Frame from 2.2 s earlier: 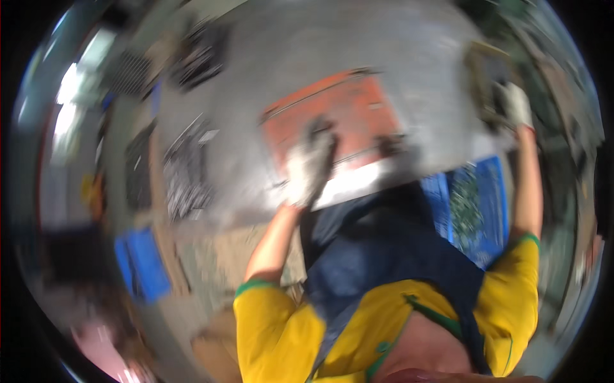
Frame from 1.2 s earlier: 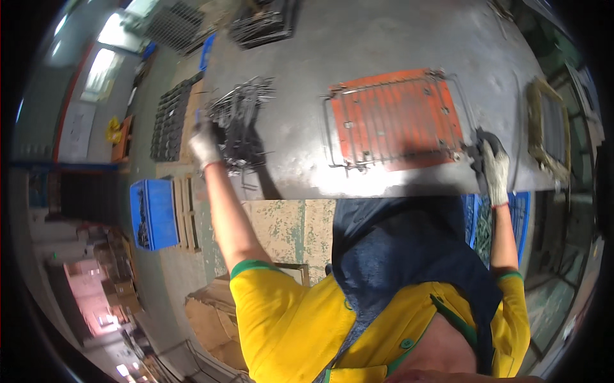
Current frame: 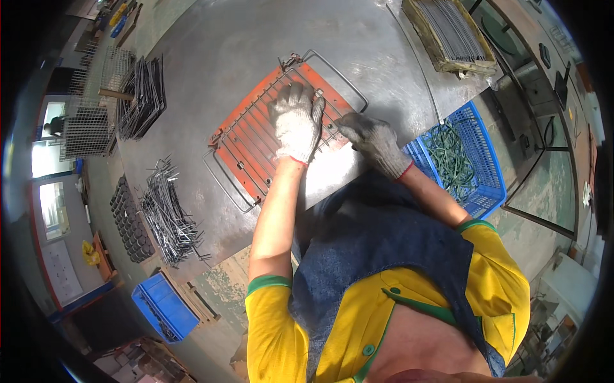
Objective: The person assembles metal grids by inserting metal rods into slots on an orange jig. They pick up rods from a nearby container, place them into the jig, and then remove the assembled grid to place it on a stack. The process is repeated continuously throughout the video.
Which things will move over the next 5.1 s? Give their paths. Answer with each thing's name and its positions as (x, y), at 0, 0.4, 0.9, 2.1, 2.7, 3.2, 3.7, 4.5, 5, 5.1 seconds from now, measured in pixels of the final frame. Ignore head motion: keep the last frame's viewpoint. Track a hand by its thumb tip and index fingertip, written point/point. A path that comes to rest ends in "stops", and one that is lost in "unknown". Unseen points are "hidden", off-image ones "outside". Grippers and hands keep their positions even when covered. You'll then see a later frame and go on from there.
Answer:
bent metal rod: (307, 101) (312, 97) (319, 93) (319, 93) (319, 93) (319, 93) (319, 93) hidden hidden hidden
bent metal rod: hidden hidden hidden (253, 164) (245, 166) (244, 169) (243, 168) (238, 174) (247, 176) (247, 176)
left hand: (322, 99)/(311, 90) (322, 101)/(309, 91) (163, 187)/(165, 193) (248, 157)/(256, 158) (257, 154)/(248, 149) (258, 164)/(249, 157) (257, 164)/(248, 156) (244, 166)/(233, 156) (232, 185)/(243, 190) (244, 187)/(254, 192)
right hand: (342, 136)/(340, 121) (349, 108)/(346, 87) (363, 101)/(360, 87) (304, 167)/(298, 170) (281, 189)/(279, 182) (273, 202)/(271, 190) (270, 204)/(276, 197) (221, 136)/(226, 126) (387, 114)/(385, 102) (383, 120)/(382, 107)

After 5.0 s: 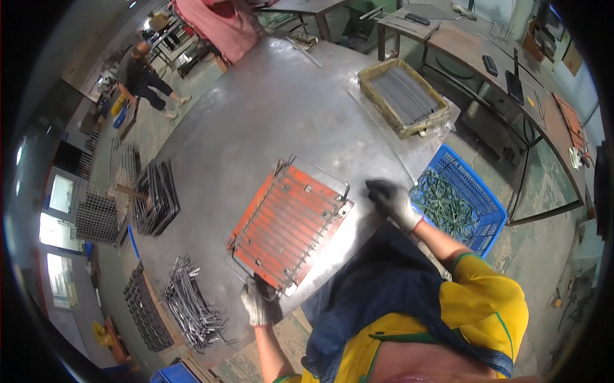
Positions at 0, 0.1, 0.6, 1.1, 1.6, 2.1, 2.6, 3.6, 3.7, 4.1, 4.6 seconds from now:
orange jig with wide wire handles: (289, 226) (291, 224) (294, 154) (287, 94) stops
left hand: (250, 276)/(260, 280) (261, 278)/(270, 281) (294, 195)/(307, 192) (250, 210)/(236, 205) (233, 228)/(222, 226) stops
right hand: (371, 193)/(367, 182) (370, 198)/(367, 187) (373, 199)/(369, 189) (361, 177)/(364, 175) (341, 164)/(345, 162) (338, 167)/(341, 164) (336, 169)/(338, 165) (341, 163)/(344, 159) stops

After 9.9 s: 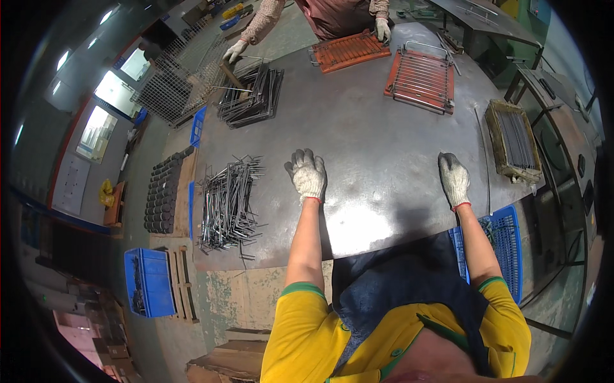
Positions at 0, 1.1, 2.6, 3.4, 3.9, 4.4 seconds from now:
left hand: (318, 158)/(311, 153) (316, 159)/(311, 155) (315, 159)/(310, 154) (316, 160)/(310, 155) (315, 160)/(310, 154) (315, 142)/(299, 145)

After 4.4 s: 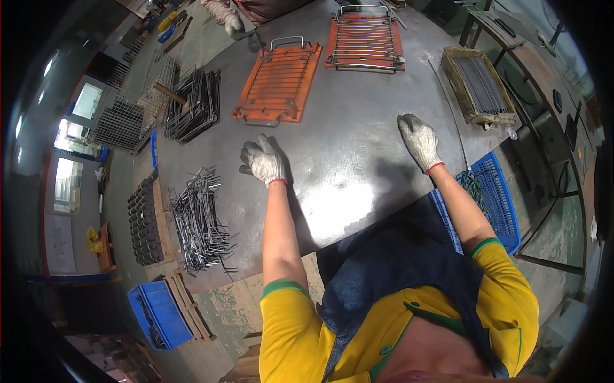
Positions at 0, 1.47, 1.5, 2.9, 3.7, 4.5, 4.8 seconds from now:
orange jig with narrow wire handles: (278, 83) (320, 157) (320, 157) (329, 151) stops
bundle of straight metal rods: hidden (470, 82) (472, 83) (365, 169) (363, 182) (344, 140) (342, 131)
left hand: (264, 136)/(249, 143) (270, 195)/(266, 191) (270, 194)/(265, 189) (370, 171)/(371, 160) (370, 196)/(373, 185) (343, 129)/(352, 132) (339, 128)/(342, 135)
right hand: (402, 123)/(403, 117) (470, 85)/(468, 85) (471, 86)/(470, 86) (364, 192)/(360, 187) (361, 198)/(356, 190) (351, 166)/(346, 171) (354, 150)/(347, 156)

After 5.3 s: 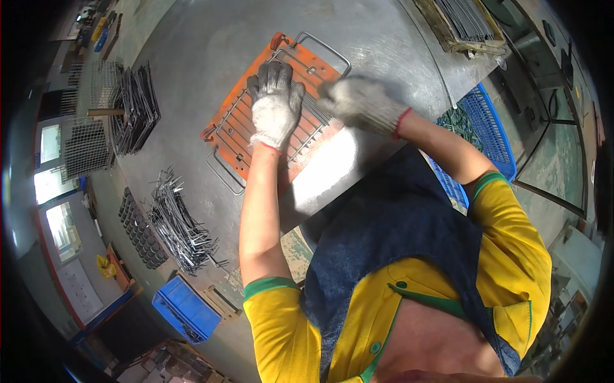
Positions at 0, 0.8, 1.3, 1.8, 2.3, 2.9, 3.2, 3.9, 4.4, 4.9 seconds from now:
orange jig with narrow wire handles: (277, 112) (277, 112) (277, 112) (277, 112) (279, 117) (286, 121) (289, 116) (284, 120) stops
bundle of straight metal rods: (293, 96) (278, 115) (272, 128) (281, 123) stops
bent metal rod: hidden hidden hidden hidden hidden hidden hidden (175, 215) (209, 152) (311, 80)
left hand: (298, 83)/(289, 66) (307, 109)/(295, 81) (275, 129)/(261, 106) (263, 152)/(248, 133) (232, 156)/(206, 151) (228, 171)/(209, 164) (231, 161)/(220, 159) (178, 214)/(179, 215) (209, 152)/(220, 142) (317, 81)/(325, 85)
right hand: (322, 110)/(325, 99) (349, 74)/(343, 63) (352, 68)/(348, 64) (355, 60)/(352, 52) (353, 75)/(344, 77) (372, 79)/(361, 74) (380, 83)/(375, 75) (377, 76)/(373, 70) (345, 117)/(332, 114) (353, 100)/(352, 104)

